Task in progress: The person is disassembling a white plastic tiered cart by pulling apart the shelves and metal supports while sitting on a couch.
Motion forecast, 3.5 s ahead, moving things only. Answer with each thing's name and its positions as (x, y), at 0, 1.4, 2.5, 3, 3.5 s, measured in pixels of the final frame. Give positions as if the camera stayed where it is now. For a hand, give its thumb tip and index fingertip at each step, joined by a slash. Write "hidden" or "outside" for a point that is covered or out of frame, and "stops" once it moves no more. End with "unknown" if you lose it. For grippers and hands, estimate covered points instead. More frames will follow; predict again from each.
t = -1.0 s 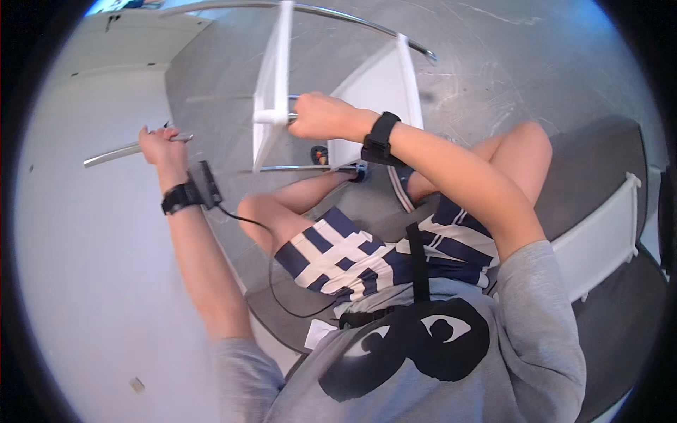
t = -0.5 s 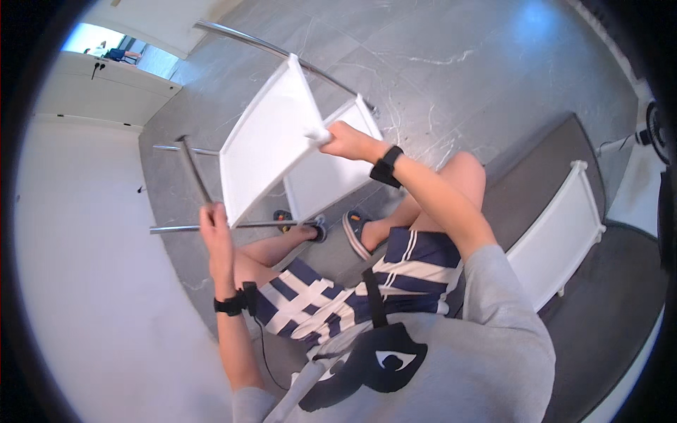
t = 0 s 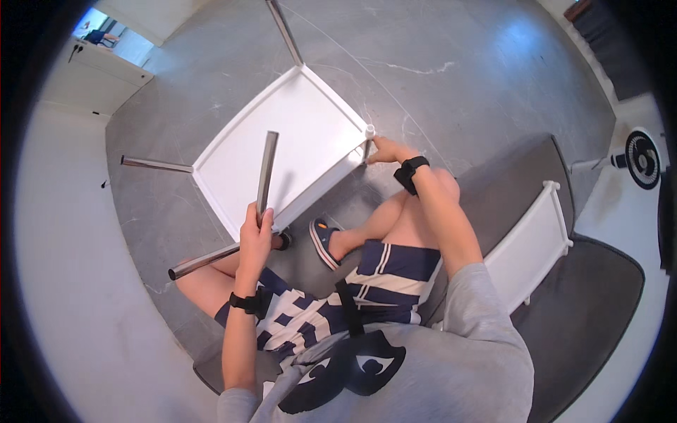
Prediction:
white plastic tiered cart: (288, 157) (290, 164) (279, 130) (329, 110) (343, 107)
metal support tube: (266, 180) (529, 281) hidden hidden hidden
metal support tube: (204, 260) (204, 249) hidden (408, 129) (415, 132)
left hand: (270, 211)/(266, 208) (215, 282)/(217, 282) (314, 193)/(310, 177) (354, 159)/(344, 141) (377, 153)/(368, 146)
right hand: (368, 154)/(370, 137) (504, 290)/(510, 292) (293, 224)/(256, 208) (426, 126)/(427, 123) (466, 128)/(473, 125)

